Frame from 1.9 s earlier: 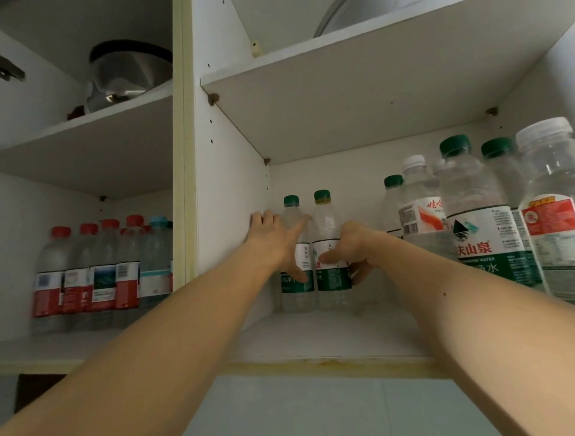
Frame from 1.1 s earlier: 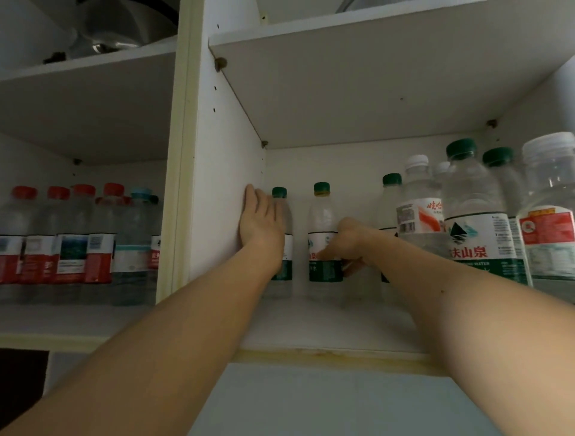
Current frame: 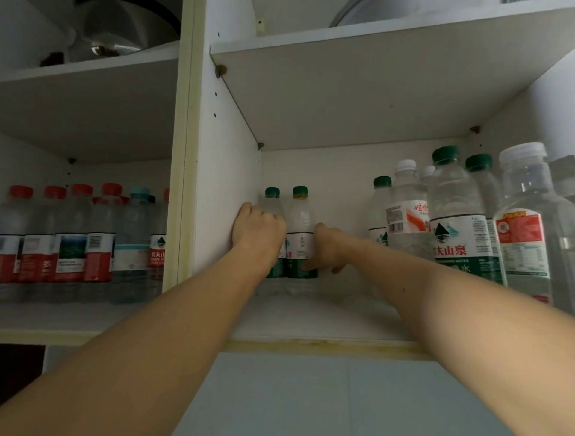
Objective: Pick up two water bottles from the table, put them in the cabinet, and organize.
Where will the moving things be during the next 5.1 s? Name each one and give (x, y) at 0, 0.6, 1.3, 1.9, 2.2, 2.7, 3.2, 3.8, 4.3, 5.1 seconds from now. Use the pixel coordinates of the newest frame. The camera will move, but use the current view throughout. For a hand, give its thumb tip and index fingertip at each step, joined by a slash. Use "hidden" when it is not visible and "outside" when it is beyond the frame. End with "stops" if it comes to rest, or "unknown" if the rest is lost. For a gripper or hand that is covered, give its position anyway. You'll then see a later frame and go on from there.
white-capped red-label water bottle: (409, 223) (409, 223) (413, 233) (344, 239) (338, 240) (344, 240) (334, 241) stops
green-label water bottle: (380, 229) (380, 229) (380, 229) (380, 229) (380, 229) (380, 229) (380, 229) (380, 229) (380, 229) (393, 240)
left hand: (264, 249)/(267, 225) (344, 236)/(328, 203) (438, 231)/(410, 206) (360, 247)/(339, 174) (350, 247)/(347, 193) (354, 243)/(354, 189) (352, 259)/(340, 194) (346, 260)/(345, 199) (336, 262)/(333, 201) (403, 249)/(383, 188)
right hand: (300, 269)/(312, 244) (427, 208)/(420, 181) (459, 259)/(555, 166) (461, 263)/(556, 169) (460, 262)/(553, 169) (460, 262)/(554, 167) (462, 262)/(554, 169) (466, 263)/(556, 168) (466, 262)/(551, 170) (467, 263)/(560, 170)

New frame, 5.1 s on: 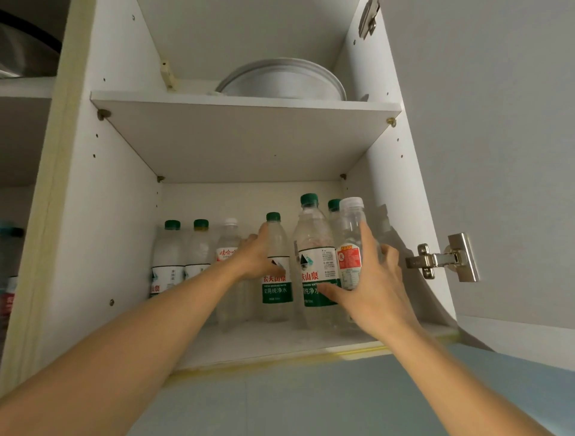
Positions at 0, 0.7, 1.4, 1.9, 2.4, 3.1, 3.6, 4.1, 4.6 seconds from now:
green-label water bottle: (276, 267) (276, 269) (258, 269) stops
green-label water bottle: (316, 263) (316, 263) (316, 263) (316, 263) (306, 263) (185, 274) (176, 267) stops
wide-capped clear bottle with red label: (353, 261) (353, 261) (353, 261) (353, 261) (355, 263) (344, 264) (299, 266) (282, 271) (295, 270)
green-label water bottle: (336, 234) (336, 234) (336, 234) (336, 234) (336, 234) (336, 234) (336, 234) (341, 262) (340, 261)
left hand: (285, 274)/(271, 222) (287, 274)/(286, 230) (272, 284)/(270, 234) (301, 232)/(283, 216) (319, 256)/(296, 206) (210, 265)/(175, 210) (301, 243)/(272, 212) (299, 261)/(284, 240) (310, 270)/(291, 251)
right hand: (316, 285)/(367, 216) (317, 287)/(365, 217) (318, 287)/(364, 216) (317, 287)/(365, 214) (343, 258)/(367, 213) (327, 270)/(355, 257) (282, 276)/(298, 267) (328, 272)/(358, 234) (326, 280)/(346, 248)

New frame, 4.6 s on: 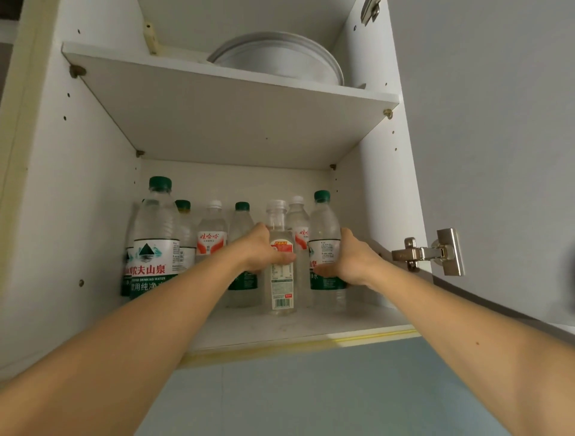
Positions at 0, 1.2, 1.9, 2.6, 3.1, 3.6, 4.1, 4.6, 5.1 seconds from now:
green-label water bottle: (154, 252) (154, 252) (154, 252) (154, 252) (154, 252) (154, 252) (158, 252) (128, 256) (124, 254)
left hand: (296, 259)/(277, 239) (281, 276)/(285, 222) (282, 272)/(280, 230) (274, 279)/(276, 228) (275, 282)/(271, 221) (264, 241)/(260, 209) (70, 210)/(61, 156) (16, 210)/(18, 158) (16, 210)/(12, 154)
right hand: (311, 270)/(332, 239) (313, 269)/(334, 250) (317, 271)/(335, 248) (325, 272)/(326, 228) (329, 269)/(313, 221) (300, 263)/(301, 218) (142, 280)/(171, 247) (115, 286)/(136, 264) (116, 267)/(149, 235)

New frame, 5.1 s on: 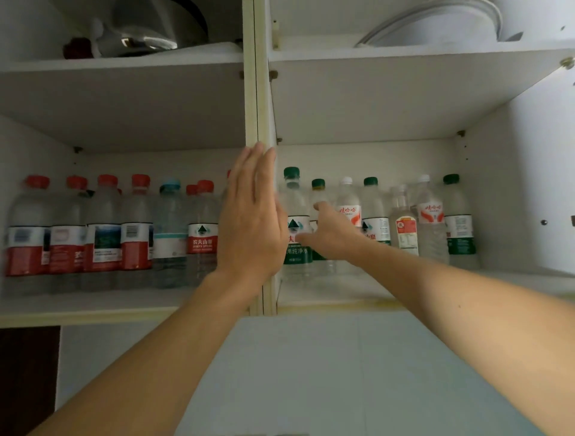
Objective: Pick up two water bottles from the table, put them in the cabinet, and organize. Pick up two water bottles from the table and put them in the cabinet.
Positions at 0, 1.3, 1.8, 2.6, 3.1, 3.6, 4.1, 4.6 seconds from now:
right hand: (296, 237)/(310, 211) outside outside outside outside outside outside outside

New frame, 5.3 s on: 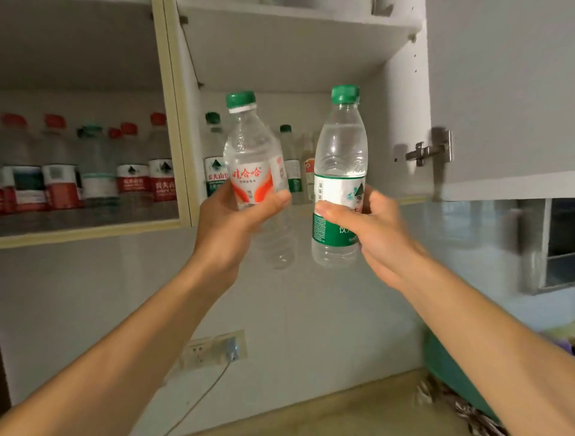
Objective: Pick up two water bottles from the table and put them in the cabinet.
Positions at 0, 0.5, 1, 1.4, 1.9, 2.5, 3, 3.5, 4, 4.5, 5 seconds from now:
green-capped red-label water bottle: (259, 180) (261, 140) (260, 156) (262, 159) (260, 158) (263, 151) stops
green-label water bottle: (340, 180) (306, 140) (300, 157) (294, 158) (289, 156) (295, 154) stops
left hand: (287, 197)/(270, 179) (283, 137)/(265, 135) (277, 154)/(263, 153) (277, 157)/(262, 156) (277, 161)/(265, 164) (207, 220)/(203, 219) outside outside outside outside outside
right hand: (318, 211)/(326, 190) (286, 155)/(298, 143) (285, 166)/(295, 165) (280, 169)/(292, 170) (283, 176)/(286, 172) (237, 278)/(230, 260) outside outside outside outside outside

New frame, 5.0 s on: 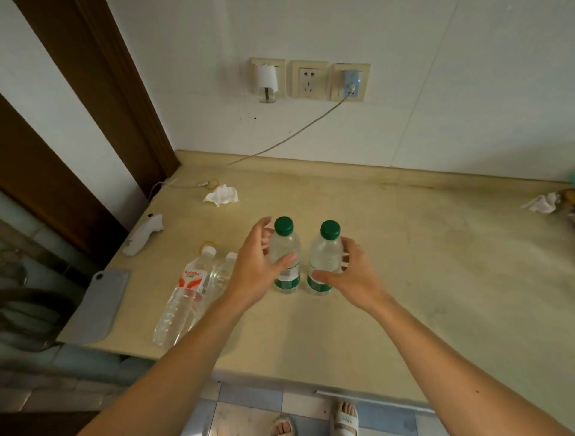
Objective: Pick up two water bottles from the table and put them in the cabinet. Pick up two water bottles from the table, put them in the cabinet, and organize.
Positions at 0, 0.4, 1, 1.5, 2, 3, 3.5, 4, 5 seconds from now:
green-label water bottle: (285, 256) (286, 256) (415, 87) hidden hidden hidden hidden hidden hidden
green-label water bottle: (324, 259) (325, 257) (490, 98) hidden hidden hidden hidden hidden hidden
left hand: (297, 255)/(273, 218) (302, 274)/(280, 243) (418, 134)/(394, 76) unknown
right hand: (312, 274)/(331, 241) (309, 280)/(323, 256) (419, 152)/(452, 120) unknown

